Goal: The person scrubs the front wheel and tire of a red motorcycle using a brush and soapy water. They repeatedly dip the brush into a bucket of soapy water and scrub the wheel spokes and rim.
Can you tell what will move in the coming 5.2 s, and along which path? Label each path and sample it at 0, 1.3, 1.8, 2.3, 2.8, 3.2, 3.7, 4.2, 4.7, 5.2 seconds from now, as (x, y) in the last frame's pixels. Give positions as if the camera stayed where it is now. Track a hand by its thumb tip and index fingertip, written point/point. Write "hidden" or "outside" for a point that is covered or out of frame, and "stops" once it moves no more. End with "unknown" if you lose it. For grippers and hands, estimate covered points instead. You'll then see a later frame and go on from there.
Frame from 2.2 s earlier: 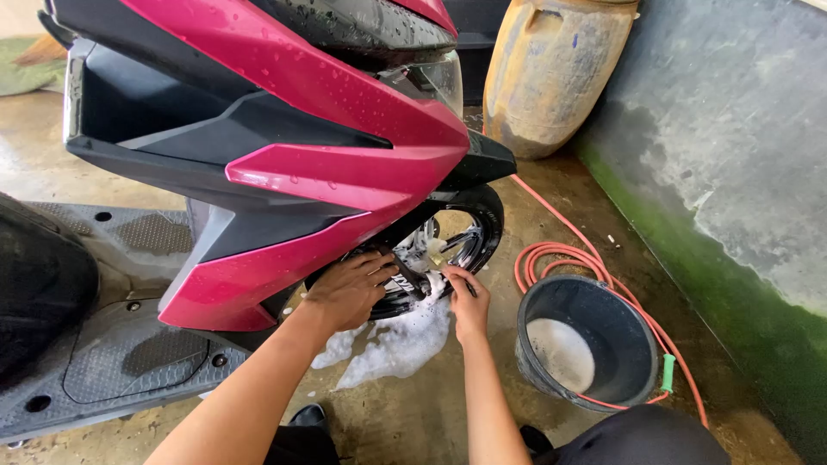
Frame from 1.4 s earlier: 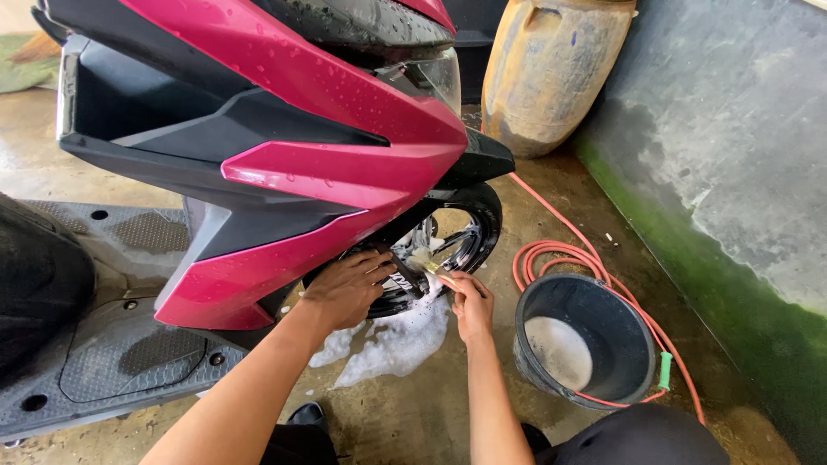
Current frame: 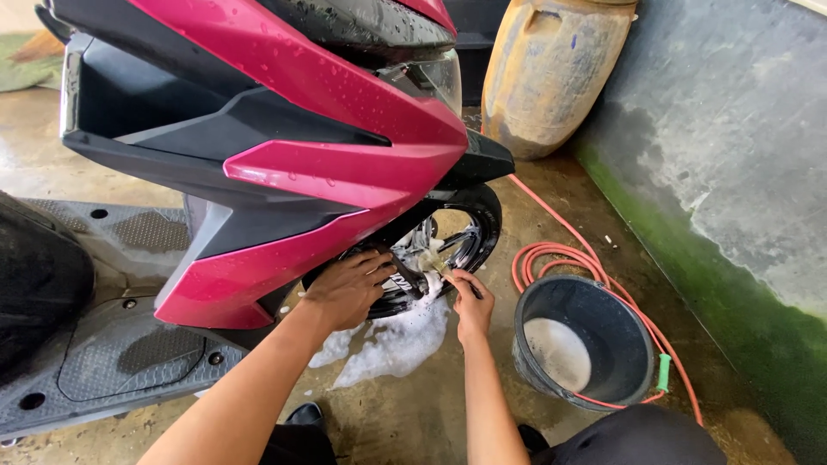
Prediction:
small black-handled brush: (450, 274) (450, 269) (441, 259) (453, 252) (447, 254) (442, 263) (443, 262) (450, 255) (450, 259) (441, 268)
right hand: (456, 282)/(455, 273) (463, 283)/(463, 276) (462, 265)/(457, 252) (454, 259)/(459, 246) (445, 268)/(438, 249) (442, 271)/(432, 259) (442, 272)/(432, 262) (448, 267)/(443, 251) (448, 269)/(442, 257) (445, 280)/(438, 269)

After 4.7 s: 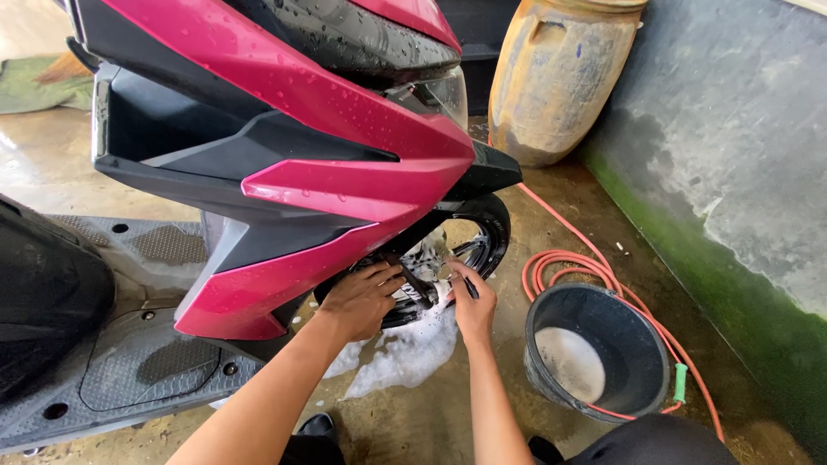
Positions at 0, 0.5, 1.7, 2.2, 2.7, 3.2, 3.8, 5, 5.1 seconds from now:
small black-handled brush: (456, 267) (448, 276) (447, 282) (463, 288) (457, 287) (471, 280) (469, 293) (457, 288) (462, 281)
black motorcycle front wheel: (417, 264) (417, 264) (417, 264) (417, 264) (417, 264) (417, 264) (416, 256) (422, 254) (425, 249)
left hand: (377, 316)/(383, 303) (375, 317)/(381, 303) (376, 317)/(381, 303) (377, 316)/(382, 303) (375, 317)/(382, 303) (380, 335)/(388, 324) (383, 309)/(393, 294) stops
right hand: (454, 277)/(448, 265) (452, 287)/(445, 277) (454, 291)/(448, 285) (465, 290)/(458, 281) (456, 295)/(452, 284) (479, 289)/(487, 288) (472, 253)/(471, 253) (474, 252)/(477, 251) (473, 241)/(470, 240)

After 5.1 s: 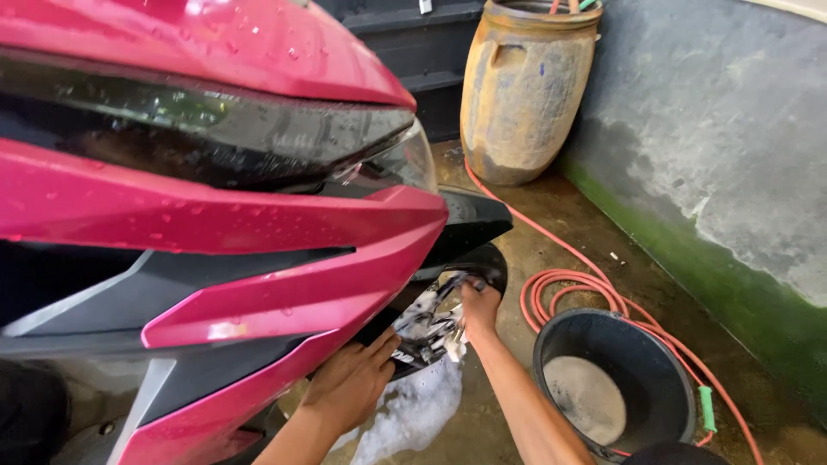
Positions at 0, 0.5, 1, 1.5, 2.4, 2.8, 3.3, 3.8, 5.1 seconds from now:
small black-handled brush: (459, 333) (456, 333) (531, 327) (546, 387) (627, 333) (641, 316) (554, 414) (518, 328) (445, 362)
black motorcycle front wheel: (411, 316) (409, 322) (365, 338) (383, 343) (383, 343) (383, 343) (383, 343) (383, 343) (402, 321)
left hand: (376, 382)/(379, 366) (369, 393)/(374, 370) (410, 392)/(428, 363) (483, 405)/(500, 387) (492, 414)/(510, 382) (496, 408)/(511, 383) (483, 415)/(500, 385) (450, 403)/(466, 376) (380, 381)/(391, 366)
right hand: (466, 287)/(462, 286) (451, 285)/(445, 283) (514, 290)/(508, 294) (535, 362)/(538, 375) (639, 330)/(631, 334) (662, 316)/(650, 313) (548, 405)/(556, 421) (530, 310)/(530, 330) (448, 321)/(445, 316)

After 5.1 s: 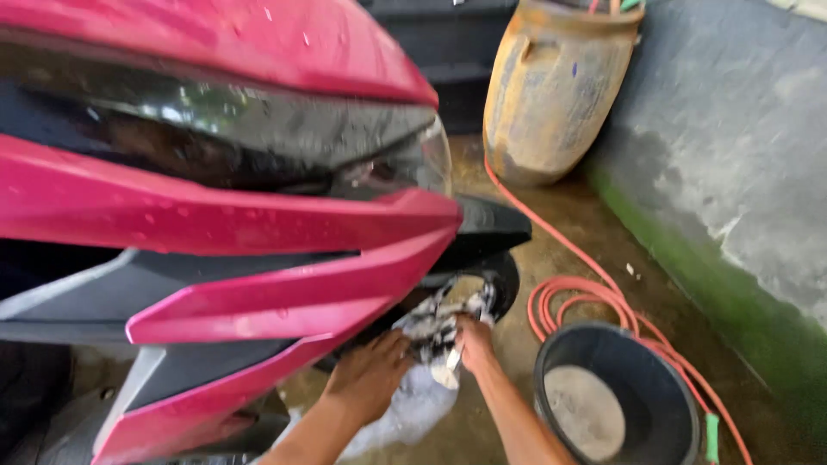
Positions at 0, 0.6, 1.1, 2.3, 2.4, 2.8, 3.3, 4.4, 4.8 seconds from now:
small black-handled brush: (452, 360) (485, 349) (558, 334) (621, 334) (621, 334) (618, 335) (595, 349) (442, 332) (450, 322)
black motorcycle front wheel: (416, 316) (424, 317) (405, 348) stops
left hand: (390, 374)/(401, 360) (416, 380)/(426, 359) (458, 384)/(478, 358) (464, 387)/(487, 362) (464, 387)/(488, 361) (465, 383)/(489, 362) (460, 389)/(485, 360) (378, 407)/(385, 377) (376, 406)/(385, 376)
right hand: (458, 320)/(457, 315) (489, 295)/(486, 301) (573, 319)/(567, 332) (638, 330)/(629, 347) (636, 329)/(629, 347) (633, 327)/(630, 350) (599, 352)/(592, 353) (457, 338)/(448, 323) (453, 336)/(450, 316)

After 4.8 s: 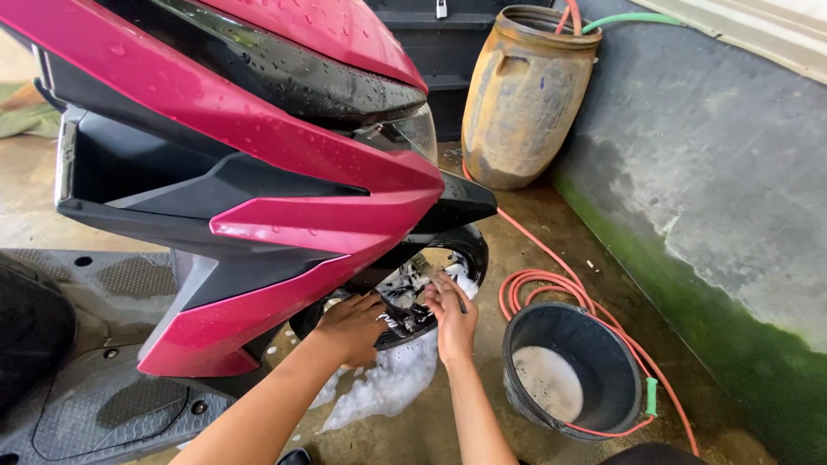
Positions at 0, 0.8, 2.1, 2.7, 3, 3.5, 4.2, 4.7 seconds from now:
left hand: (370, 351)/(377, 330) (372, 350)/(390, 314) (355, 353)/(369, 329) (350, 349)/(364, 332) (355, 348)/(364, 335) (360, 343)/(367, 335) stops
right hand: (438, 290)/(436, 275) (443, 294)/(442, 277) (456, 299)/(454, 287) (454, 297)/(449, 282) (464, 297)/(458, 279) (458, 297)/(451, 279) (442, 303)/(440, 284) (446, 303)/(443, 283)

